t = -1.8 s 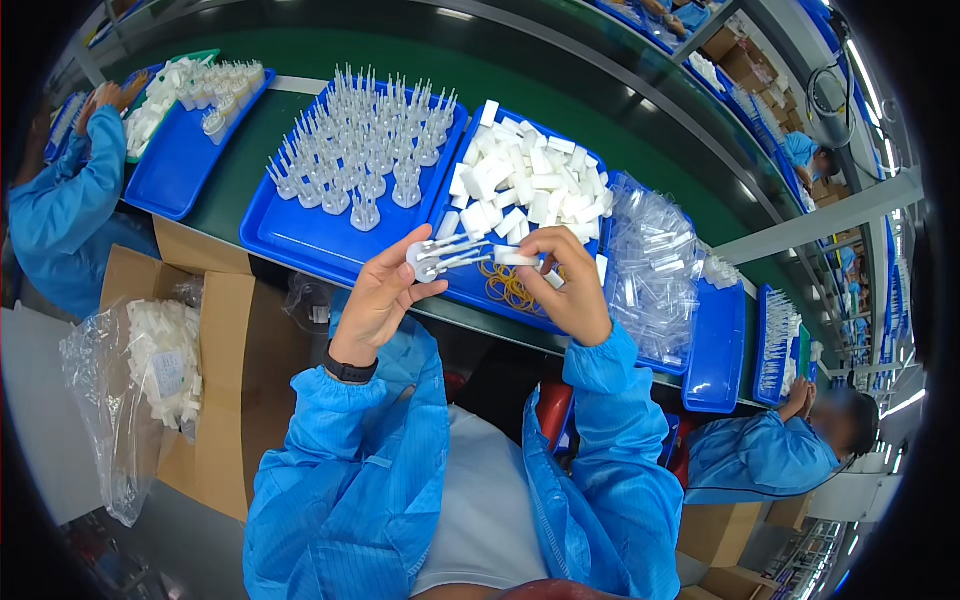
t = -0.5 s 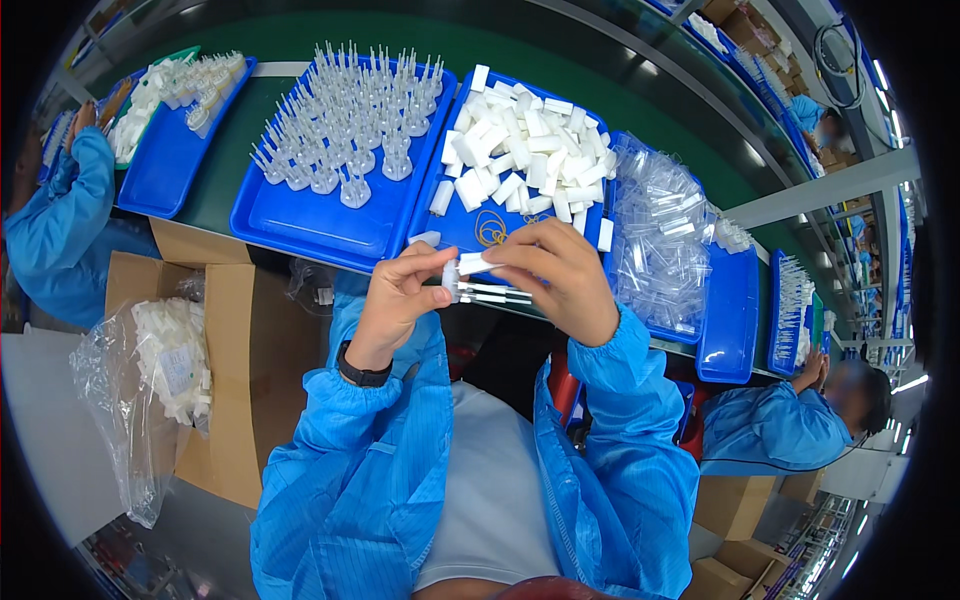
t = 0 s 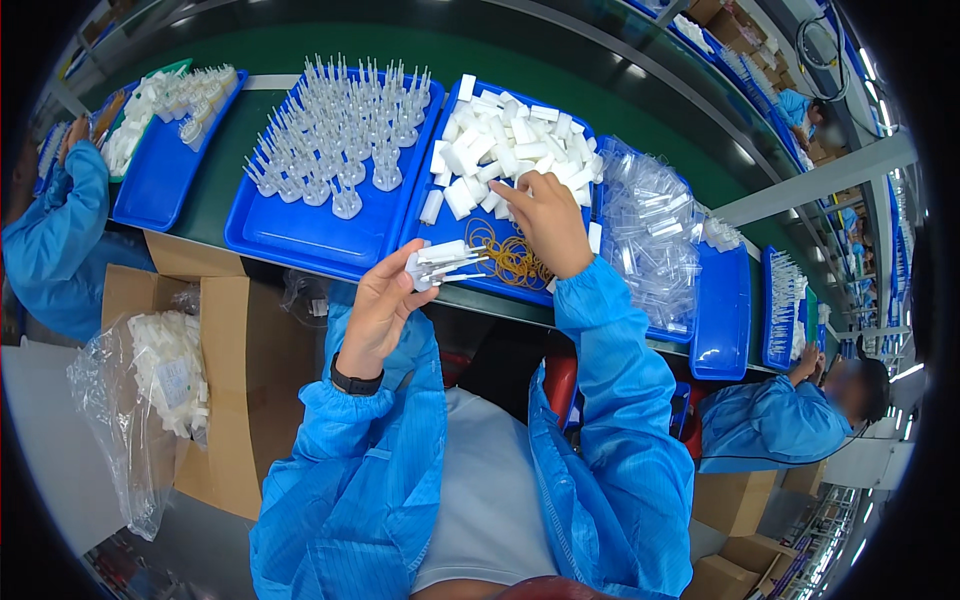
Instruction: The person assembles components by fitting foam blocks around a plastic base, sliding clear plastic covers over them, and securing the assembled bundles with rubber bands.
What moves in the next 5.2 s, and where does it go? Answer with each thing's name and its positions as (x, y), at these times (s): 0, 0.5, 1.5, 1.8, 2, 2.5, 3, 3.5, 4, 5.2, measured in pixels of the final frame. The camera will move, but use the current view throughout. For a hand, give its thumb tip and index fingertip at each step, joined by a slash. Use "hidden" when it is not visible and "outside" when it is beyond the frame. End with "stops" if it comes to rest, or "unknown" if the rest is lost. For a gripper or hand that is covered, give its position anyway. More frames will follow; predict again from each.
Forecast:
pronged plastic base: (427, 268) (423, 273) (436, 290) (432, 272) (431, 273) (428, 270) (432, 274) (432, 277) (447, 289) (436, 280)
white foam block: hidden (505, 208) (452, 276) (444, 256) (445, 257) (443, 251) (450, 256) (451, 260) hidden hidden
white foam block: hidden hidden (500, 202) (500, 202) (498, 205) (505, 225) (497, 255) (500, 262) (471, 278) (449, 263)
left hand: (410, 274)/(418, 241) (412, 282)/(416, 248) (430, 294)/(438, 260) (423, 288)/(423, 246) (426, 293)/(423, 249) (424, 282)/(422, 244) (426, 286)/(427, 247) (425, 291)/(428, 251) (447, 306)/(446, 260) (427, 285)/(432, 252)
right hand: (518, 209)/(500, 187) (523, 218)/(521, 205) (495, 284)/(478, 256) (504, 213)/(510, 197) (501, 211)/(511, 200) (524, 233)/(519, 214) (523, 263)/(522, 251) (524, 266)/(517, 253) (500, 285)/(489, 268) (549, 222)/(560, 217)

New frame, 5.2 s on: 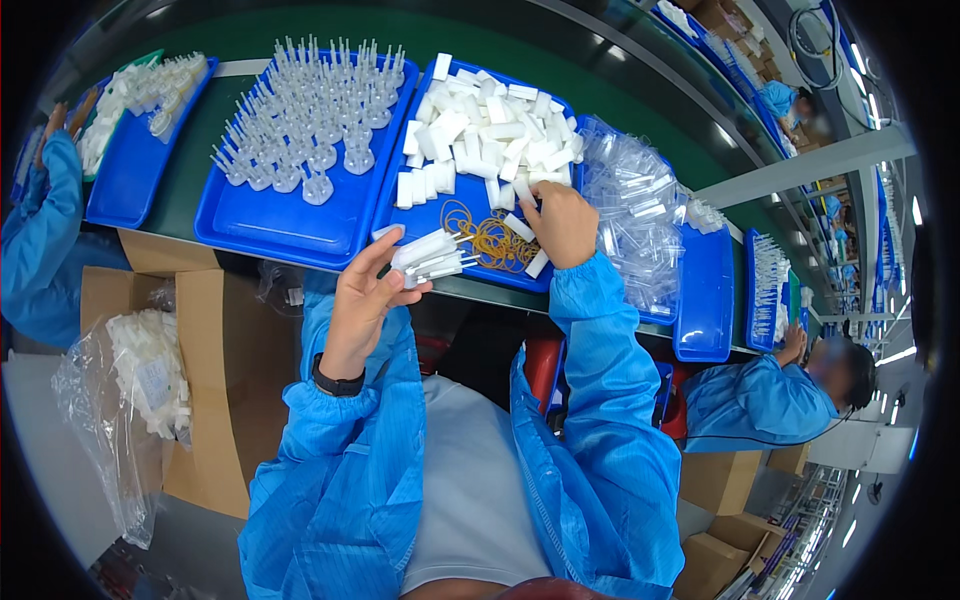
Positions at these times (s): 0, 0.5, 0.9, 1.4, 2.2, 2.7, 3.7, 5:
pronged plastic base: (411, 265) (409, 263) (409, 264) (412, 266) (407, 266) (405, 262) (407, 269) (420, 288)
white foam block: (523, 190) (508, 223) (491, 246) (486, 254) (427, 256) hidden hidden hidden
white foam block: hidden (501, 207) (501, 207) (501, 207) (501, 207) (503, 214) (461, 266) hidden
left hand: (402, 271)/(406, 236) (406, 274)/(404, 235) (404, 274)/(403, 237) (406, 274)/(404, 239) (396, 269)/(402, 237) (402, 276)/(401, 236) (401, 277)/(404, 250) (416, 293)/(411, 268)
right hand: (528, 203)/(539, 197) (528, 227)/(523, 207) (512, 250)/(514, 229) (504, 262)/(495, 242) (529, 210)/(507, 188) (522, 225)/(521, 208) (500, 282)/(472, 275) (644, 198)/(647, 179)

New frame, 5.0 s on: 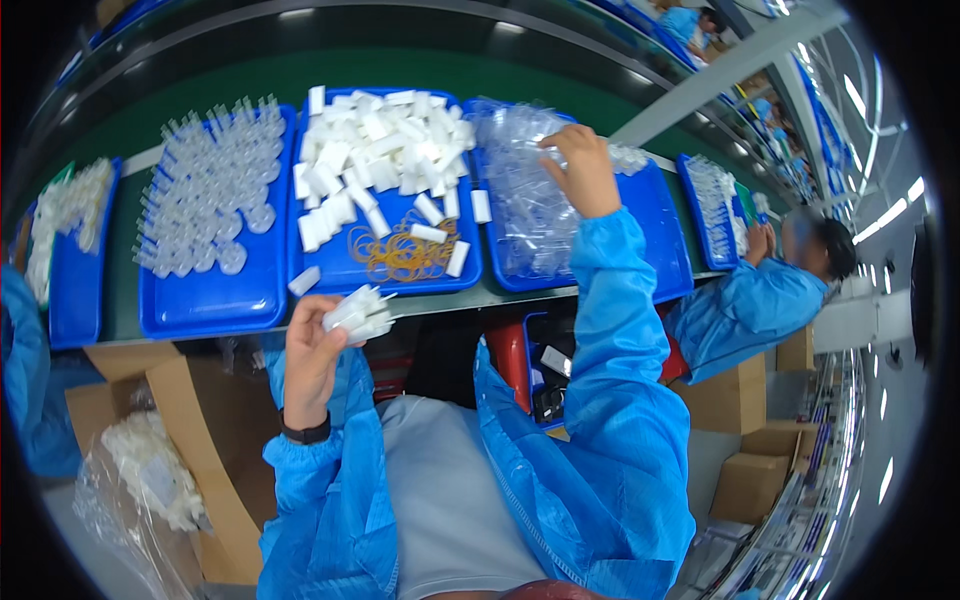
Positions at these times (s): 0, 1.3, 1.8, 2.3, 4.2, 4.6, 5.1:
clear plastic cover: (550, 156) (378, 315) (396, 305) (396, 302) hidden hidden hidden
clear plastic cover: hidden hidden hidden hidden hidden (542, 214) (451, 286)
left hand: (342, 328)/(334, 305) (374, 335)/(354, 310) (377, 335)/(363, 307) (376, 333)/(364, 304) (341, 342)/(348, 298) (353, 338)/(348, 297) (365, 336)/(348, 297)
right hand: (548, 161)/(545, 142) (398, 324)/(387, 300) (422, 317)/(402, 284) (416, 313)/(402, 278) (519, 228)/(520, 209) (528, 215)/(539, 208) (459, 292)/(459, 267)

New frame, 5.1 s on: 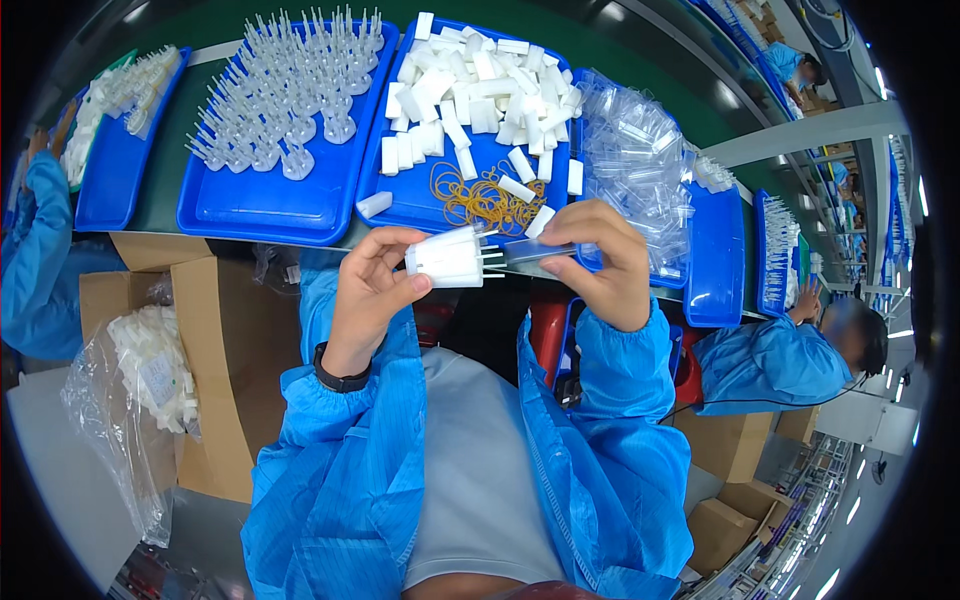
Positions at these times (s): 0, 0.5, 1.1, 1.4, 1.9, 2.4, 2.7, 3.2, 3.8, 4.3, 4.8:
pronged plastic base: (425, 261) (419, 263) (433, 272) (435, 275) (431, 271) (434, 270) (425, 271) (424, 277) (460, 269) (436, 267) (439, 248)
clear plastic cover: (538, 252) (531, 252) (496, 272) (484, 276) (498, 270) (499, 265) (494, 268) (505, 260) (497, 257) hidden hidden
left hand: (429, 280)/(419, 234) (421, 280)/(413, 239) (445, 292)/(439, 252) (457, 294)/(454, 259) (457, 289)/(449, 258) (461, 286)/(454, 256) (454, 276)/(449, 255) (415, 263)/(433, 237) (430, 231)/(462, 224) (448, 279)/(442, 237) (442, 260)/(440, 222)
right hand: (545, 260)/(552, 234) (530, 269)/(553, 215) (493, 290)/(506, 249) (478, 295)/(486, 259) (516, 288)/(510, 258) (513, 285)/(511, 247) (506, 284)/(506, 248) (512, 276)/(515, 247) (512, 272)/(515, 247) (560, 242)/(553, 222) (604, 225)/(615, 213)

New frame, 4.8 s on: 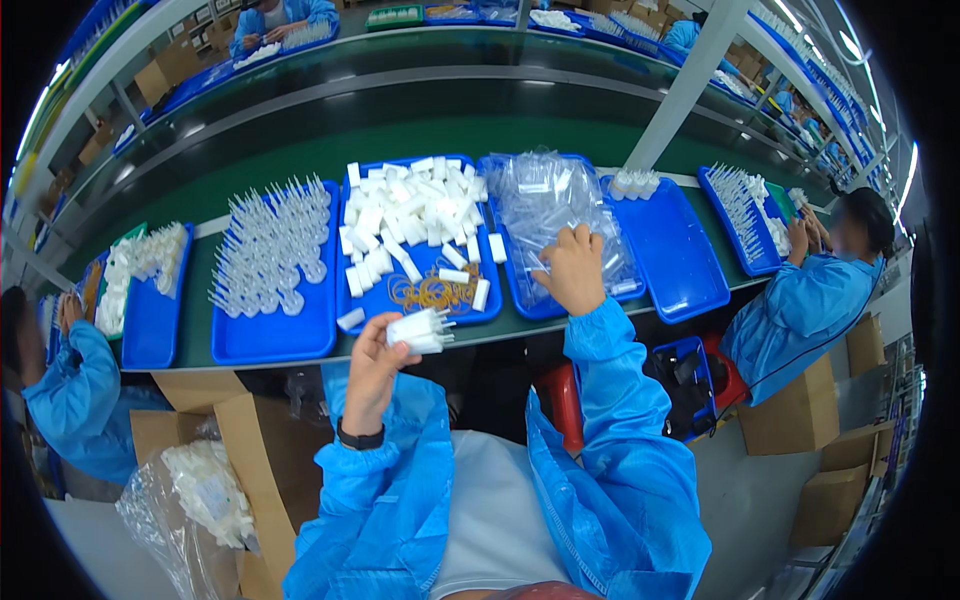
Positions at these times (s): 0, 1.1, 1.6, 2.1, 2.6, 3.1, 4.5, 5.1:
pronged plastic base: (402, 334) (375, 307) (385, 311) (391, 307) (389, 305) (386, 307) (371, 318) (393, 319)
clear plastic cover: hidden (422, 276) (406, 289) (430, 285) (430, 283) (427, 287) (428, 291) (409, 299)
left hand: (405, 342)/(399, 316) (389, 319)/(375, 291) (401, 324)/(387, 298) (415, 312)/(403, 293) (413, 308)/(404, 289) (411, 311)/(401, 291) (353, 310)/(376, 291) (366, 306)/(394, 296)
right hand: (544, 273)/(548, 259) (436, 267)/(431, 260) (421, 293)/(416, 273) (441, 288)/(437, 265) (445, 290)/(438, 262) (442, 290)/(435, 269) (442, 297)/(436, 273) (424, 294)/(418, 282)

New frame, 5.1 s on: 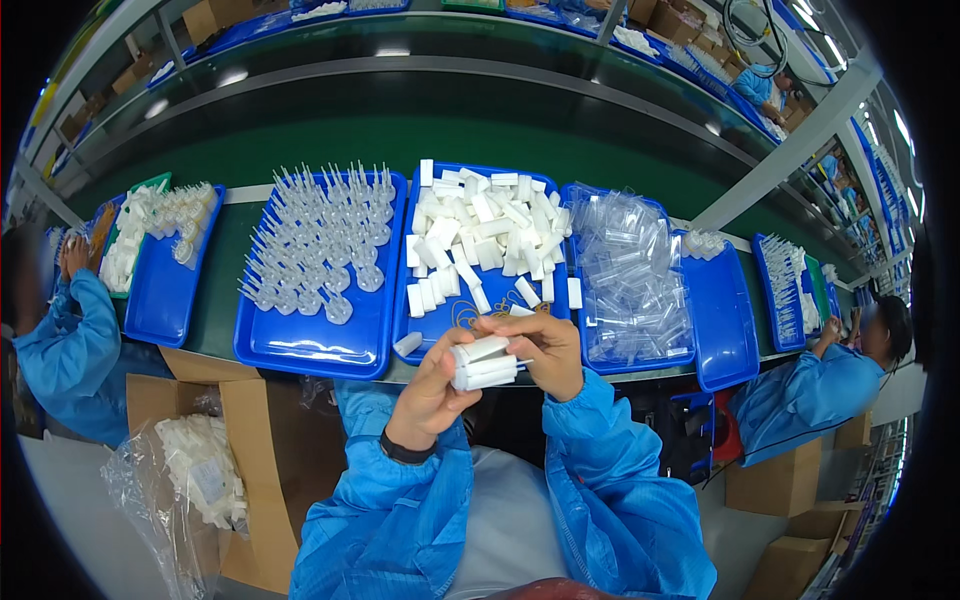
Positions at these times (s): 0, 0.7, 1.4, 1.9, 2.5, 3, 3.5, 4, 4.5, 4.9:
pronged plastic base: (465, 366) (515, 355) (520, 366) (515, 367) (514, 364) (517, 363) (519, 362) (524, 357) (491, 371) (459, 360)
clear plastic cover: (486, 348) (539, 338) (544, 349) (539, 350) (539, 349) (541, 346) (542, 346) (548, 340) (510, 357) hidden
left hand: (438, 349)/(467, 338) (423, 405)/(399, 367) outside outside outside/(300, 580) (404, 354)/(387, 325) (384, 336)/(407, 330) (447, 342)/(438, 328) (479, 383)/(483, 344) (451, 370)/(455, 334)
right hand: (505, 346)/(499, 329) (552, 343)/(550, 331) (566, 353)/(562, 340) (562, 356)/(557, 340) (561, 353)/(557, 338) (563, 348)/(560, 337) (563, 348)/(560, 336) (570, 344)/(566, 331) (534, 362)/(527, 348) (599, 341)/(592, 314)

